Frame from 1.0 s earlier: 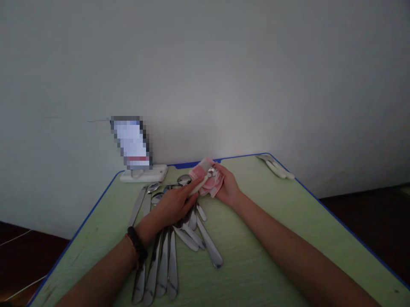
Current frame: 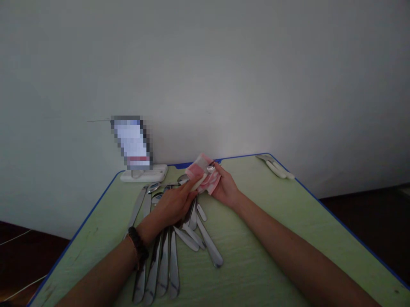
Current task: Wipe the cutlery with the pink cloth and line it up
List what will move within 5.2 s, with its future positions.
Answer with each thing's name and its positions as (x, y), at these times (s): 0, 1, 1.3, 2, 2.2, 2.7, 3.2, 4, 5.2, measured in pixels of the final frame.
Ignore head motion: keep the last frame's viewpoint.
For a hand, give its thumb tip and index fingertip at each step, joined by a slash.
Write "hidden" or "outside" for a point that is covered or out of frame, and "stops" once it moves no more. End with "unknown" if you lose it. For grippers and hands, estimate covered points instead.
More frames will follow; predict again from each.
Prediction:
left hand: (195, 191)/(200, 174) (198, 196)/(200, 177) (198, 196)/(200, 176) (196, 194)/(199, 175) (196, 193)/(199, 177) (197, 193)/(197, 182) (197, 193)/(194, 193) (199, 194)/(190, 198) (201, 199)/(192, 202)
right hand: (212, 163)/(205, 162) (212, 163)/(208, 163) (214, 161)/(204, 161) (215, 162)/(212, 160) (214, 163)/(212, 163) (212, 164)/(209, 165) (204, 170)/(201, 171) (200, 175)/(195, 165) (199, 176)/(195, 171)

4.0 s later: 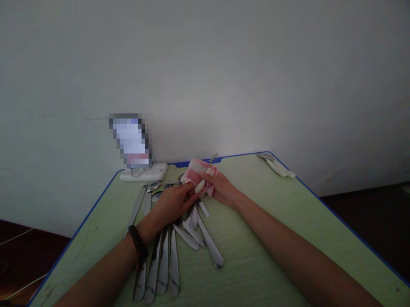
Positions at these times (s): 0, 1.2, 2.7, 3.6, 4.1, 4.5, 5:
right hand: (200, 174)/(195, 164) (199, 174)/(196, 170) (199, 175)/(196, 172) (199, 175)/(197, 174) (198, 174)/(196, 173) (199, 176)/(193, 165) (197, 180)/(191, 170)

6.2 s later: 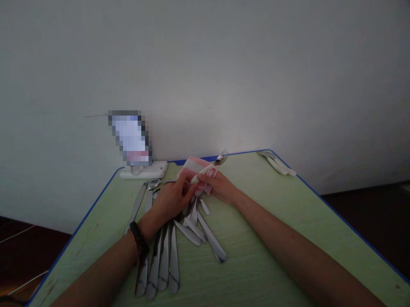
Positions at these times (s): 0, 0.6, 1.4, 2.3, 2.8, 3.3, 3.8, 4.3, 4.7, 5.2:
pink and white cloth: (197, 172) (199, 171) (194, 173) (196, 175) (195, 172) (198, 172) (203, 172) (199, 174) (201, 175) (206, 169)
white-handled fork: (209, 168) (207, 170) (202, 166) (205, 165) (203, 165) (209, 164) (211, 165) (205, 162) (205, 162) (214, 160)
left hand: (196, 185)/(192, 180) (199, 190)/(192, 193) (194, 183)/(188, 192) (197, 190)/(192, 196) (195, 184)/(189, 184) (193, 183)/(190, 177) (197, 189)/(194, 183) (194, 189)/(193, 190) stops
right hand: (198, 176)/(195, 175) (199, 176)/(199, 174) (205, 172)/(199, 173) (197, 179)/(195, 172) (200, 174)/(197, 173) (198, 174)/(197, 170) (202, 169)/(199, 173) (195, 180)/(193, 180) (199, 172)/(196, 180) (207, 165)/(202, 169)

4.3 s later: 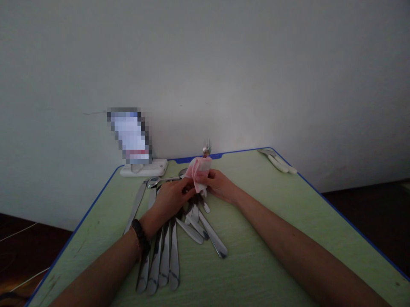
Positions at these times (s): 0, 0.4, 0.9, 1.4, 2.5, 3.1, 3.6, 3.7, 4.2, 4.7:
pink and white cloth: (199, 172) (202, 173) (207, 167) (208, 166) (205, 164) (207, 161) (206, 169) (208, 173) (225, 193) (248, 183)
white-handled fork: (205, 159) (206, 160) (215, 157) (203, 173) (198, 182) (199, 180) (196, 172) (198, 174) (217, 173) (257, 172)
left hand: (194, 187)/(193, 188) (199, 187)/(194, 187) (197, 184)/(193, 189) (198, 188)/(190, 195) (196, 191)/(194, 193) (196, 190)/(192, 195) (194, 183)/(191, 188) (195, 183)/(192, 186) (212, 184)/(206, 181) (240, 181)/(234, 182)
right hand: (196, 178)/(193, 178) (199, 170)/(196, 178) (207, 162)/(202, 167) (207, 164)/(202, 167) (200, 166)/(200, 170) (207, 156)/(206, 166) (206, 166)/(208, 163) (210, 168)/(209, 165) (221, 171)/(218, 180) (249, 164)/(258, 175)

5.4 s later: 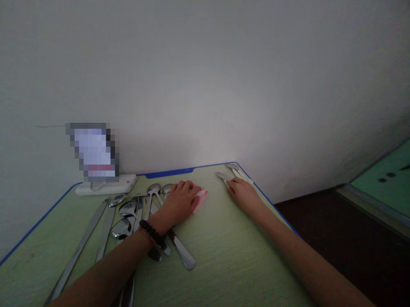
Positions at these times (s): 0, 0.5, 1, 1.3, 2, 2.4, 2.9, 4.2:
pink and white cloth: (201, 198) (201, 198) (201, 198) (201, 198) (158, 197) (145, 200) (141, 200) (150, 198)
white-handled fork: (224, 180) (230, 175) stops
pile of steel cutlery: (133, 234) (133, 234) (133, 234) (133, 234) (133, 234) (119, 246) stops
left hand: (198, 196)/(202, 190) (198, 196)/(202, 190) (198, 196)/(203, 190) (188, 197)/(193, 191) (132, 228)/(140, 205) (134, 227)/(140, 204) (124, 219)/(132, 211) (130, 260)/(144, 220)
right hand: (229, 188)/(225, 186) (233, 181)/(232, 179) (233, 177)/(233, 176) (217, 183)/(215, 175) (162, 212)/(168, 188) (159, 242)/(155, 197) (155, 216)/(152, 199) (171, 200)/(166, 192)

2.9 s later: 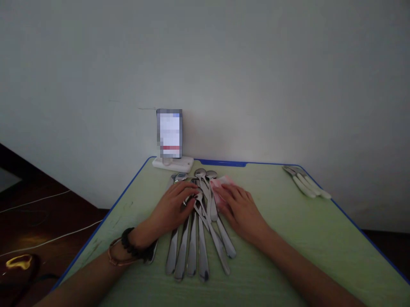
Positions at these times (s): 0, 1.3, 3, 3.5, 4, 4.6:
pink and white cloth: (221, 188) (226, 188) (260, 178) (254, 179) (247, 180) (243, 172)
small round steel spoon: (212, 194) (212, 194) (218, 182) (211, 175) (207, 181) (212, 184)
left hand: (193, 199)/(199, 193) (200, 236)/(209, 205) (215, 186)/(212, 193) (208, 181)/(207, 180) (206, 187)/(204, 185) (208, 193)/(208, 190)
right hand: (219, 205)/(214, 187) (232, 193)/(226, 183) (260, 170)/(253, 169) (250, 174)/(249, 171) (245, 177)/(244, 175) (242, 169)/(245, 166)

